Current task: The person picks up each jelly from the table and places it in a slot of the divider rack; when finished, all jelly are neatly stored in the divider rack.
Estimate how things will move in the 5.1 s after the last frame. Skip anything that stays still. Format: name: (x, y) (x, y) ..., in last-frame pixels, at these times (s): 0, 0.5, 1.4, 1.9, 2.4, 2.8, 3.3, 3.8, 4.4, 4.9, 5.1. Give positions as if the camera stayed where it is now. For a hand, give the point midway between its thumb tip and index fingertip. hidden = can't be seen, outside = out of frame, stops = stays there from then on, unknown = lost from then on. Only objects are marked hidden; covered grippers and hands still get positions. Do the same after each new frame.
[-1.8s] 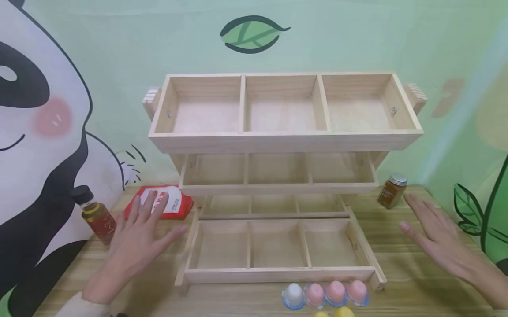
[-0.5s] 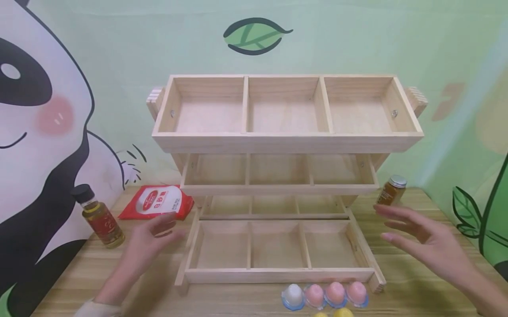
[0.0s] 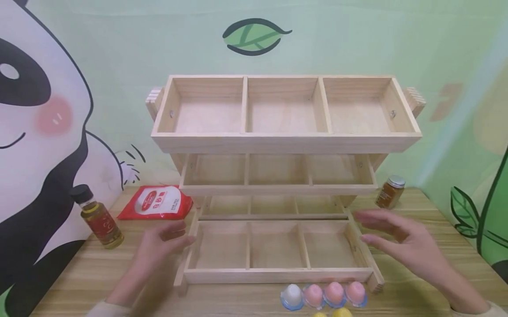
white jelly cup: (292, 296) (292, 296) (292, 296) (292, 296) (292, 297) (291, 297) (288, 300) (277, 282) (255, 259) (236, 249) (229, 249)
left hand: (193, 222) (196, 225) (198, 231) stops
right hand: (350, 222) (327, 234) (293, 268) (286, 277) (284, 284) (284, 286) (282, 287) (273, 268) (253, 246) (236, 236) (228, 235)

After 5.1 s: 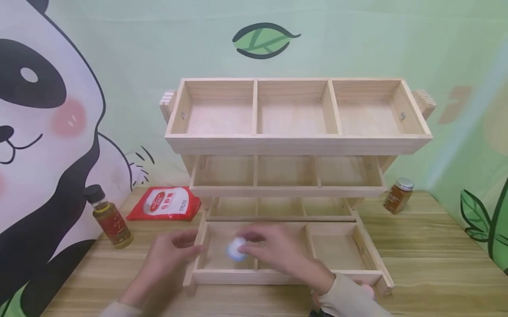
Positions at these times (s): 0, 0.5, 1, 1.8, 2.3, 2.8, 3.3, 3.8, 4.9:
white jelly cup: (237, 249) (222, 251) (216, 253) (217, 255) stops
right hand: (236, 236) (221, 238) (216, 240) (218, 242) (218, 243) (222, 236) (240, 239) (274, 254) (310, 285)

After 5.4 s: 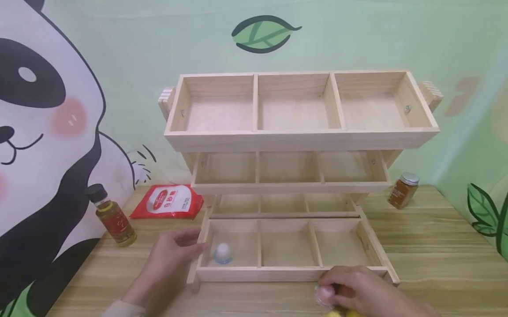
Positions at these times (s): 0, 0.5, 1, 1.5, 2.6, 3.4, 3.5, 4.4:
pink jelly cup: (325, 294) (319, 295) (306, 288) (282, 278) (246, 251) (245, 253) stops
right hand: (313, 287) (309, 286) (299, 277) (278, 265) (241, 240) (239, 245) (238, 245) (239, 249)

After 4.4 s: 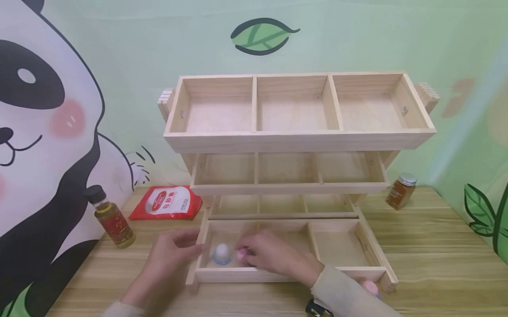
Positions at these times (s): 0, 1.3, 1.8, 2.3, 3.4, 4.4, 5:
yellow jelly cup: (331, 314) (331, 314) (331, 314) (332, 315) (314, 297) (281, 249) (274, 245)
right hand: (238, 250) (290, 269) (318, 293) (320, 309) (304, 283) (276, 237) (269, 234)

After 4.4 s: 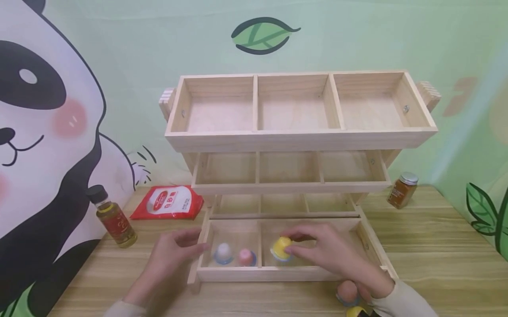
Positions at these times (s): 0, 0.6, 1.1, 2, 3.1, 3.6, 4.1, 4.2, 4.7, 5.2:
yellow jelly cup: (282, 248) (275, 245) (272, 246) (273, 254) stops
right hand: (278, 236) (270, 233) (266, 234) (266, 244) (268, 243) (273, 238) (290, 245) (294, 246) (320, 255) (334, 270)

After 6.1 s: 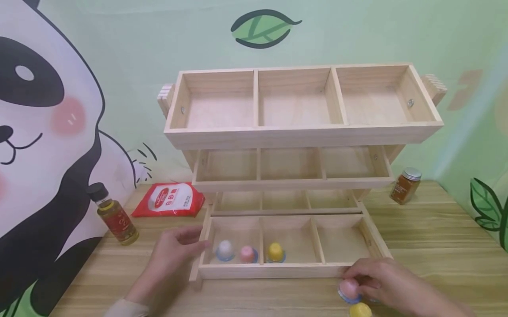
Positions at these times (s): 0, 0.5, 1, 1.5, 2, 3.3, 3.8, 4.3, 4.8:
pink jelly cup: (349, 290) (349, 291) (341, 291) (330, 283) (317, 267) (297, 244) (297, 243) (299, 246) (296, 252)
right hand: (337, 278) (333, 283) (328, 281) (320, 271) (310, 256) (292, 234) (291, 233) (291, 234) (288, 240)

